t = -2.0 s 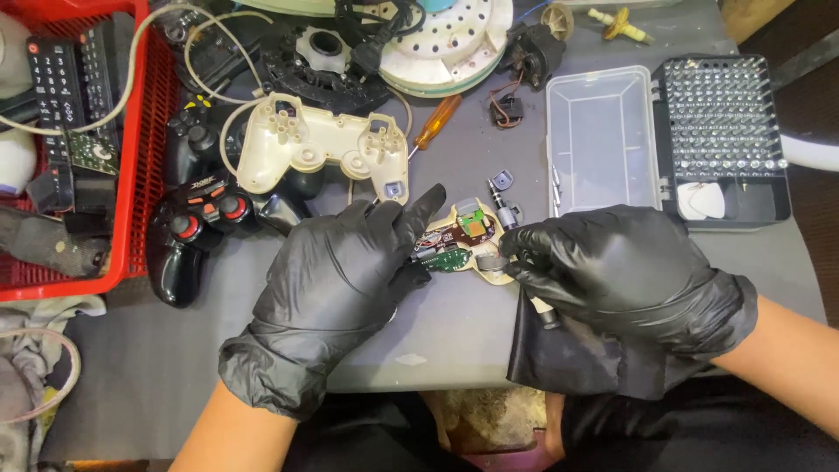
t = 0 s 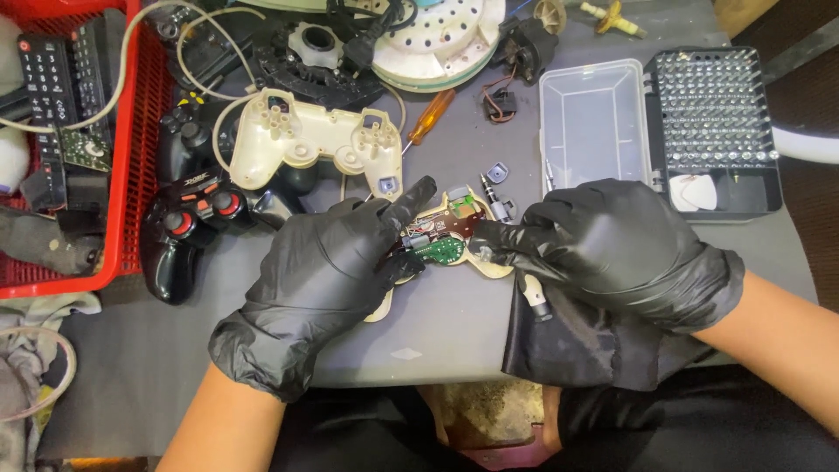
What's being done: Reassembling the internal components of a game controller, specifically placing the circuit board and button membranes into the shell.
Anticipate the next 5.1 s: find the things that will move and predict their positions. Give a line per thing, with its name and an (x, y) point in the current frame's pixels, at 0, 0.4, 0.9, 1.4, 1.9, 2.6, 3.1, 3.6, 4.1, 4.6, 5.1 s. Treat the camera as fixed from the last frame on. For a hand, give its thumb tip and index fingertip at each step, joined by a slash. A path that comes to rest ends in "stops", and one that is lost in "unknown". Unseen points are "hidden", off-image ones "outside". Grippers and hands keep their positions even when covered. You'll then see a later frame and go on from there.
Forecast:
left hand: (404, 256)/(432, 186) (406, 262)/(430, 186) (409, 262)/(427, 183) (413, 264)/(428, 186) (408, 265)/(423, 187) (478, 256)/(498, 211) (494, 259)/(476, 224) (473, 251)/(476, 211) (410, 223)/(452, 180) (406, 214)/(425, 183) (414, 213)/(431, 184)
right hand: (551, 279)/(575, 307) (542, 223)/(524, 208) (523, 250)/(490, 227) (527, 246)/(493, 233) (528, 231)/(498, 208) (529, 268)/(503, 217) (558, 216)/(538, 193) (594, 195)/(578, 179) (524, 221)/(528, 189) (520, 218)/(515, 202) (539, 213)/(522, 202)

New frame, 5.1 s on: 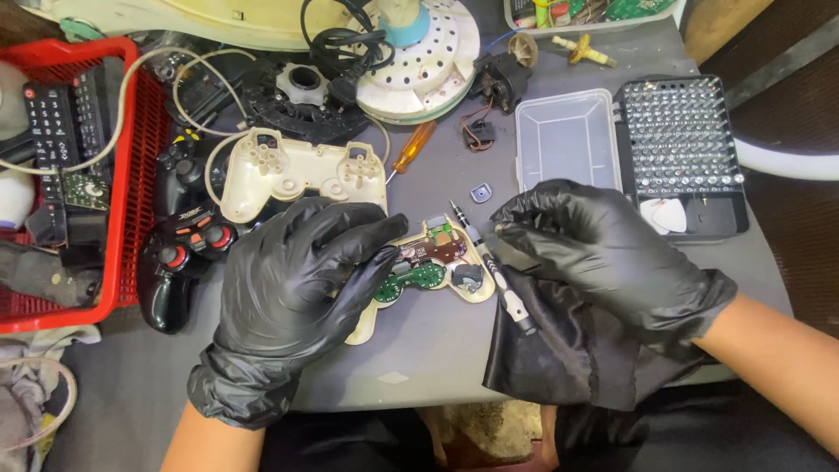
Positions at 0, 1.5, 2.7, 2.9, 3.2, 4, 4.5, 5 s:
left hand: (387, 246)/(401, 220) (405, 298)/(434, 281) (361, 291)/(370, 231) (361, 283)/(363, 234) (359, 280)/(362, 236) (359, 281)/(364, 241) (359, 284)/(369, 235) (357, 291)/(373, 234)
right hand: (510, 241)/(493, 230) (481, 288)/(461, 271) (497, 282)/(475, 273) (509, 298)/(469, 267) (521, 291)/(459, 261) (510, 291)/(475, 255) (553, 282)/(499, 270) (525, 290)/(483, 266)

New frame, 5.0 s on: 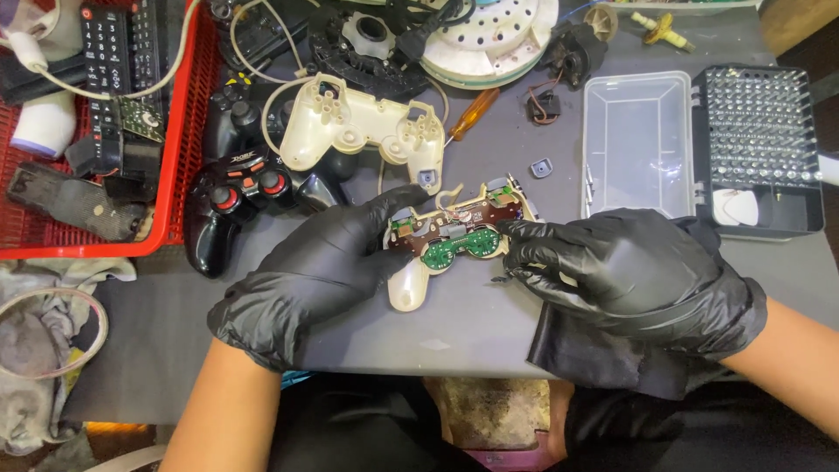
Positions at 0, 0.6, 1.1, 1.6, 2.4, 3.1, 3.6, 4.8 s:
left hand: (413, 255)/(431, 201) (418, 250)/(421, 218) (421, 248)/(432, 214) (415, 250)/(422, 215) (414, 254)/(428, 219) (410, 265)/(421, 241) (419, 258)/(431, 226) (440, 262)/(452, 197)
right hand: (571, 276)/(530, 248) (570, 277)/(524, 239) (555, 278)/(527, 250) (568, 247)/(546, 217) (568, 231)/(552, 211) (553, 253)/(540, 233) (561, 262)/(535, 219) (535, 241)/(531, 247)

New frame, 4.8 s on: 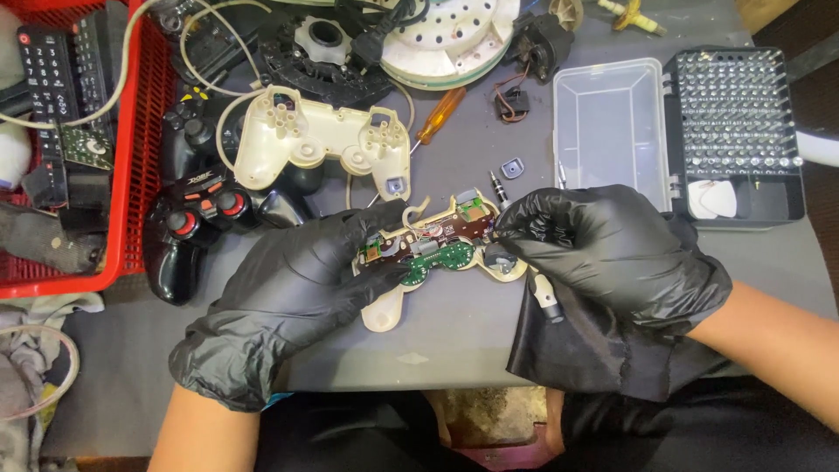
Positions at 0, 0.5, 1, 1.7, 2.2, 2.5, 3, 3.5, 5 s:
gray rubber button membrane: (499, 258) (499, 258) (499, 258) (453, 266) (457, 271) (465, 278) hidden hidden (463, 330)
left hand: (407, 275)/(416, 206) (414, 274)/(413, 220) (414, 272)/(417, 214) (416, 265)/(421, 222) (446, 276)/(436, 253) (424, 265)/(439, 246) (413, 260)/(417, 238) (391, 306)/(400, 269) (456, 319)/(451, 301)
right hand: (506, 246)/(504, 251) (507, 250)/(505, 241) (500, 248)/(489, 240) (477, 269)/(457, 250) (494, 268)/(475, 260) (498, 279)/(469, 275) (495, 270)/(470, 250) (546, 265)/(539, 270) (495, 346)/(487, 329)

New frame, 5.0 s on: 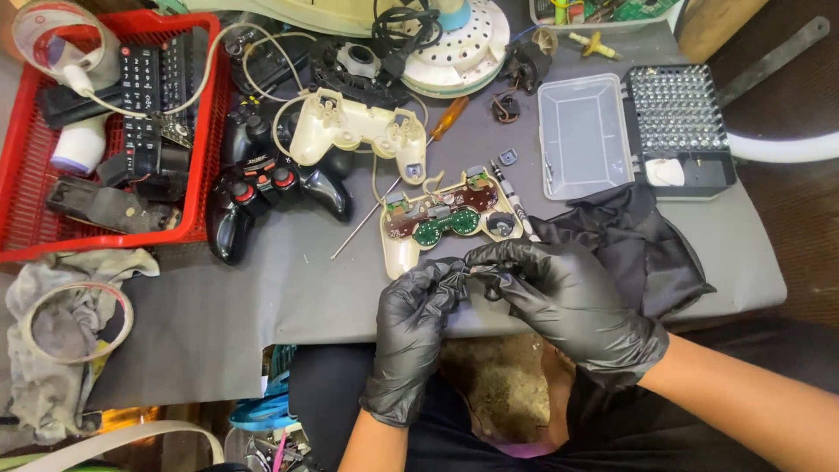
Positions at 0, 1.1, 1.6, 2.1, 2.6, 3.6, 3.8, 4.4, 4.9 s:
gray rubber button membrane: (465, 274) hidden hidden hidden hidden (472, 224) (464, 255) stops
left hand: (459, 276)/(454, 262) (424, 267)/(424, 271) (427, 216)/(427, 165) (428, 209)/(428, 190) (435, 212)/(424, 176) (415, 215)/(415, 174) (413, 209)/(415, 170) (412, 214)/(417, 172) (405, 220)/(415, 185)
right hand: (492, 283)/(485, 272) (491, 216)/(478, 209) (461, 180)/(476, 160) (455, 193)/(462, 164) (456, 194)/(459, 162) (483, 238)/(481, 173) (501, 231)/(484, 167) (473, 234)/(477, 162) (472, 188)/(440, 169)

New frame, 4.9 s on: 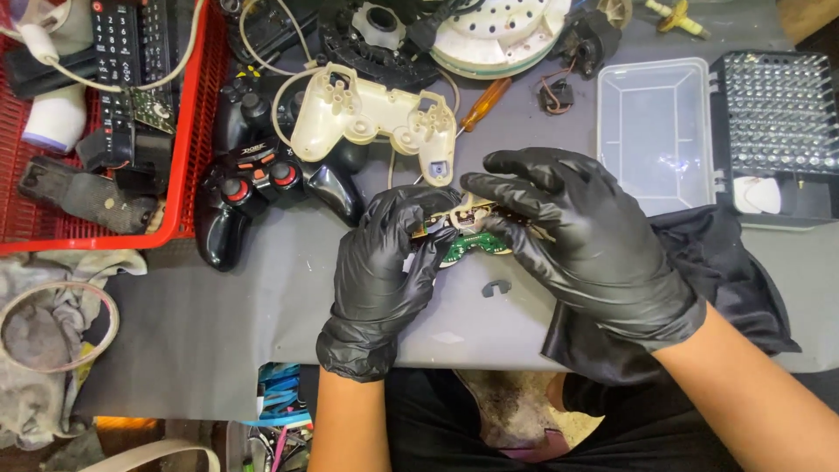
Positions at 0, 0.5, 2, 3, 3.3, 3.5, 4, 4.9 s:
left hand: (429, 236)/(443, 195) (433, 236)/(439, 200) (430, 232)/(460, 198) (456, 236)/(461, 206) (458, 233)/(455, 200) (457, 234)/(452, 210) (456, 224)/(435, 171) (461, 227)/(451, 178)
right hand: (513, 204)/(477, 180) (491, 235)/(493, 186) (524, 225)/(503, 199) (519, 230)/(507, 190) (543, 227)/(513, 200) (503, 224)/(485, 203) (500, 226)/(484, 195) (506, 220)/(482, 204)

